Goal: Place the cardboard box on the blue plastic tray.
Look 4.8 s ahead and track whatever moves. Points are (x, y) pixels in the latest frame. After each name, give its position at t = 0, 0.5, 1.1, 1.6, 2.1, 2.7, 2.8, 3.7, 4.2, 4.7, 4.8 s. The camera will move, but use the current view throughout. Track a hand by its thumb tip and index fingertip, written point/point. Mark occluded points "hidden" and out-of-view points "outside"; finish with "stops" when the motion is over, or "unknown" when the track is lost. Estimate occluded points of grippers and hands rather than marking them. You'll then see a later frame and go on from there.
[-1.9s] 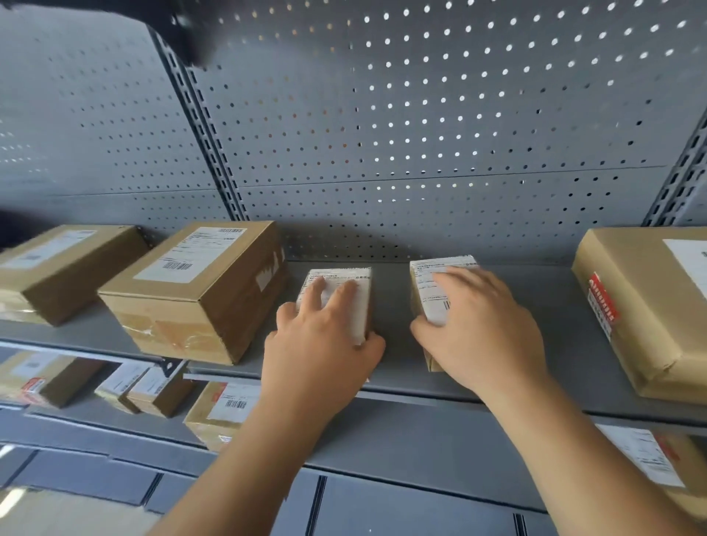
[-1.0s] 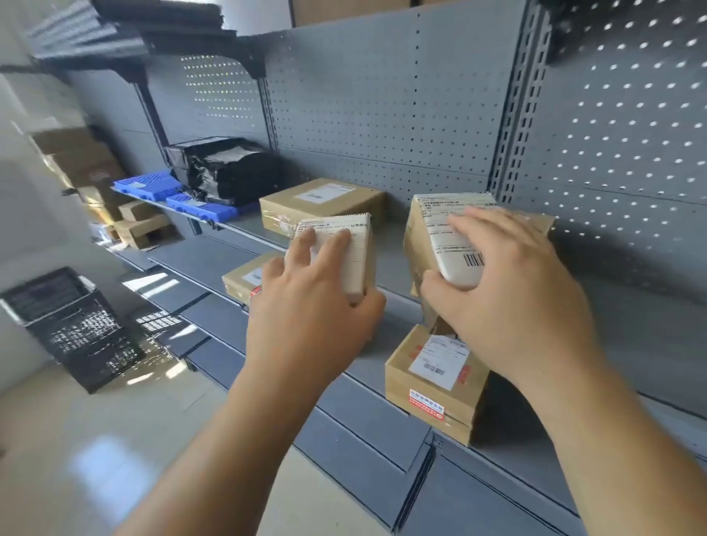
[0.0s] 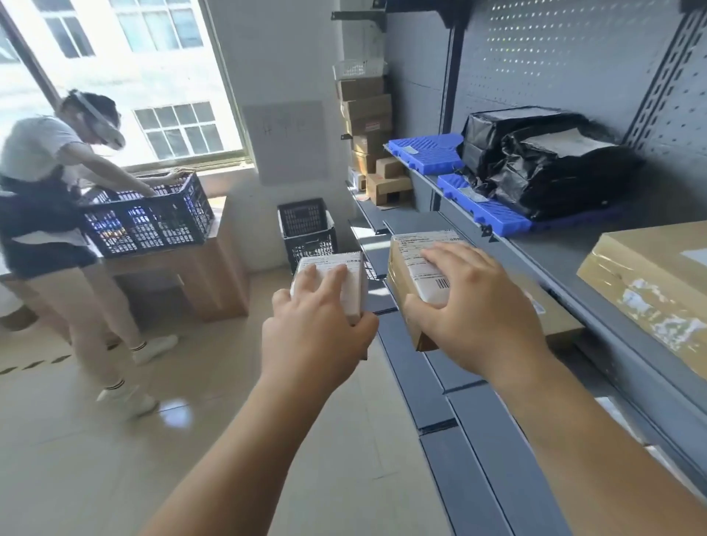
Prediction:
small cardboard box with white top: (331, 290) (280, 245) (266, 190) (284, 155) (313, 138) (378, 118) (392, 115) (447, 131) (441, 127) (436, 128) (436, 128)
small cardboard box with white top: (428, 282) (346, 230) (312, 181) (324, 145) (340, 127) (396, 114) (409, 113) (454, 137) (447, 130) stops
left hand: (367, 308)/(345, 267) (306, 245)/(283, 220) (278, 184)/(266, 168) (299, 148)/(287, 135) (322, 132)/(316, 122) (371, 115)/(374, 101) (383, 112)/(387, 98) (432, 126)/(445, 112) (428, 115)/(442, 105) (423, 116)/(439, 107) (420, 117)/(439, 108)
right hand: (411, 293)/(425, 249) (334, 234)/(340, 209) (303, 180)/(311, 165) (316, 145)/(322, 134) (333, 127)/(340, 118) (384, 112)/(399, 101) (396, 110)/(411, 99) (435, 132)/(453, 127) (431, 121)/(450, 116) (426, 123)/(443, 119) (425, 124)/(443, 121)

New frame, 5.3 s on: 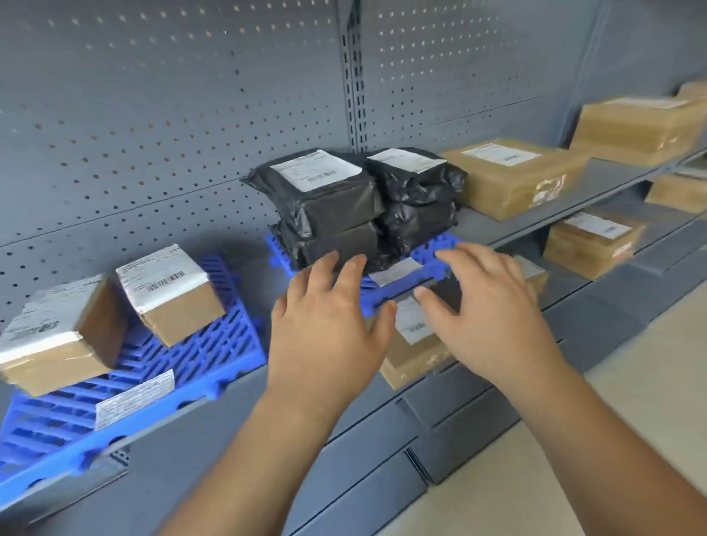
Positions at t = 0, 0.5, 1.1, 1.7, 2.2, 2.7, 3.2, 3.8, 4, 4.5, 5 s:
small brown box with shipping label: hidden (497, 285) (497, 285) (497, 285) (497, 285) (497, 285) (495, 283) (492, 289) (498, 294) (514, 283) (543, 303)
small brown box with shipping label: hidden (523, 275) (523, 275) (523, 275) (523, 275) (523, 275) (519, 273) (526, 276) (537, 280) (556, 269) (588, 278)
left hand: (391, 303)/(358, 255) (577, 318)/(548, 274) (591, 281)/(574, 266) (582, 271)/(561, 261) (550, 281)/(523, 275) (539, 277)/(504, 266) (531, 279)/(495, 271) (524, 291)/(492, 277) (529, 295)/(498, 280) (550, 283)/(517, 266) (591, 297)/(552, 283)
right hand: (420, 291)/(439, 256) (616, 310)/(636, 281) (623, 279)/(638, 268) (616, 261)/(620, 255) (577, 259)/(574, 254) (541, 267)/(537, 259) (518, 267)/(509, 257) (528, 281)/(518, 263) (539, 282)/(527, 267) (560, 268)/(546, 254) (602, 276)/(574, 260)

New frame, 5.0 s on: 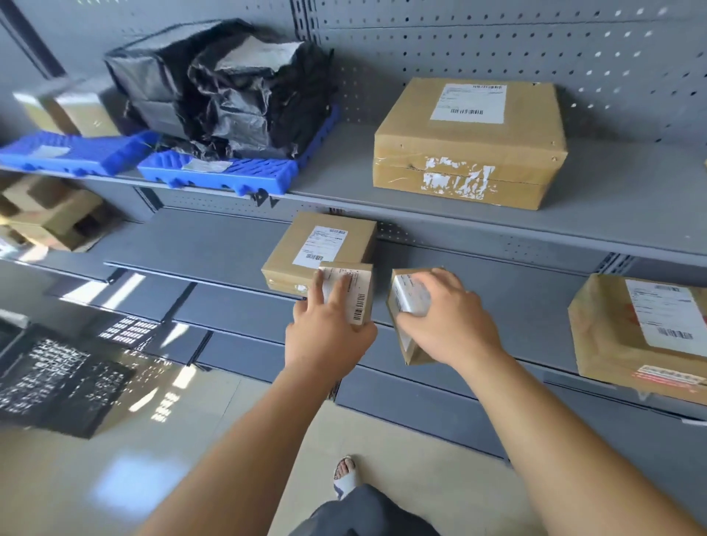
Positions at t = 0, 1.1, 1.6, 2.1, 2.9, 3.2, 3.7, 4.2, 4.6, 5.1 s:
small brown box with shipping label: (346, 295) outside outside outside outside outside outside outside outside outside
small brown box with shipping label: (418, 313) outside outside outside (28, 36) (47, 44) (49, 57) stops
left hand: (369, 322)/(346, 277) outside outside outside outside (2, 42)/outside (6, 38)/(9, 28) outside outside outside/(26, 53)
right hand: (405, 313)/(412, 280) outside outside outside (11, 24)/(33, 4) (24, 27)/(55, 14) (14, 18)/(60, 27) outside/(57, 6) (28, 10)/(68, 12) (18, 21)/(63, 41)

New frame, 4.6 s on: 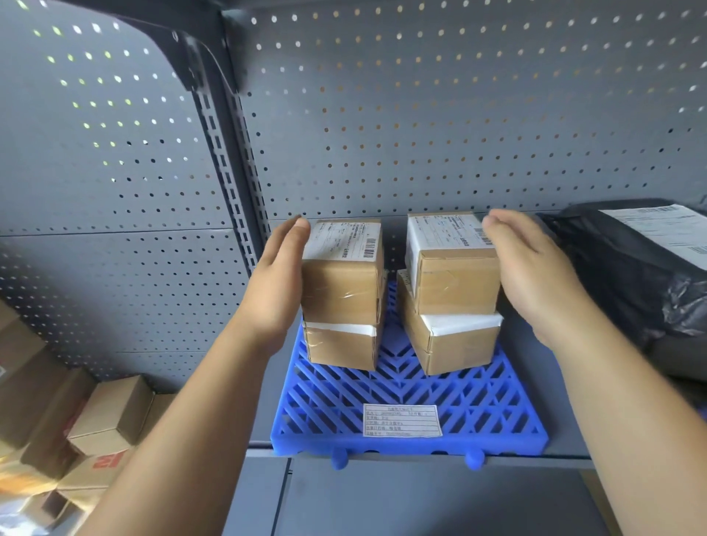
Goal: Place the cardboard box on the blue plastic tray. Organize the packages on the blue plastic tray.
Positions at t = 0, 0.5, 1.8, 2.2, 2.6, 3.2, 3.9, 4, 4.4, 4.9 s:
small cardboard box with white top: (345, 335) (345, 337) (363, 337) stops
small cardboard box with white top: (451, 334) (451, 334) (436, 338) (437, 339) (438, 338) (430, 334) stops
small brown box with shipping label: (342, 271) (348, 269) (359, 266) stops
small brown box with shipping label: (452, 263) (449, 263) (439, 264) (441, 264) (441, 263) (434, 264) stops
left hand: (303, 220)/(306, 212) (316, 249)/(340, 257) (311, 242)/(331, 278) (318, 243)/(335, 273) (320, 242)/(326, 242) (353, 240)/(306, 201) outside outside outside outside/(703, 189)
right hand: (492, 216)/(481, 206) (493, 236)/(452, 243) (452, 271)/(457, 238) (456, 273)/(459, 242) (454, 266)/(477, 228) (503, 296)/(551, 230) outside outside outside outside

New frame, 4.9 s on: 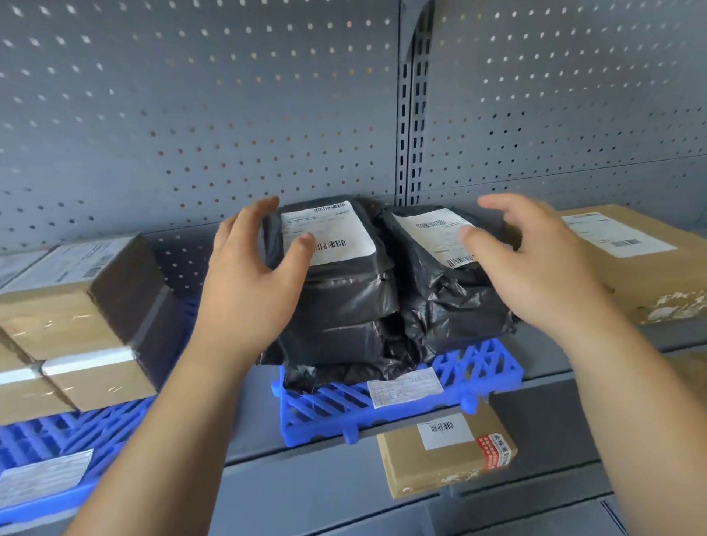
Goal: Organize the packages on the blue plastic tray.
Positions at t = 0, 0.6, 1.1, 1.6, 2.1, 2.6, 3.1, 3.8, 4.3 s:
stack of black plastic-wrapped packages: (387, 290) (389, 285) (384, 280) (384, 280) (382, 276) (381, 278) (379, 278) (376, 279) (371, 274)
left hand: (305, 233)/(278, 195) (243, 262)/(294, 264) (287, 261)/(328, 254) (284, 263)/(324, 268) (337, 285)/(313, 228) (351, 315)/(303, 248) (350, 298)/(311, 264) (351, 378)/(314, 303) (341, 364)/(298, 309)
right hand: (469, 224)/(476, 195) (492, 223)/(452, 245) (461, 243)/(430, 252) (471, 242)/(438, 245) (445, 305)/(450, 227) (442, 291)/(449, 220) (447, 261)/(437, 232) (449, 340)/(471, 247) (450, 332)/(470, 250)

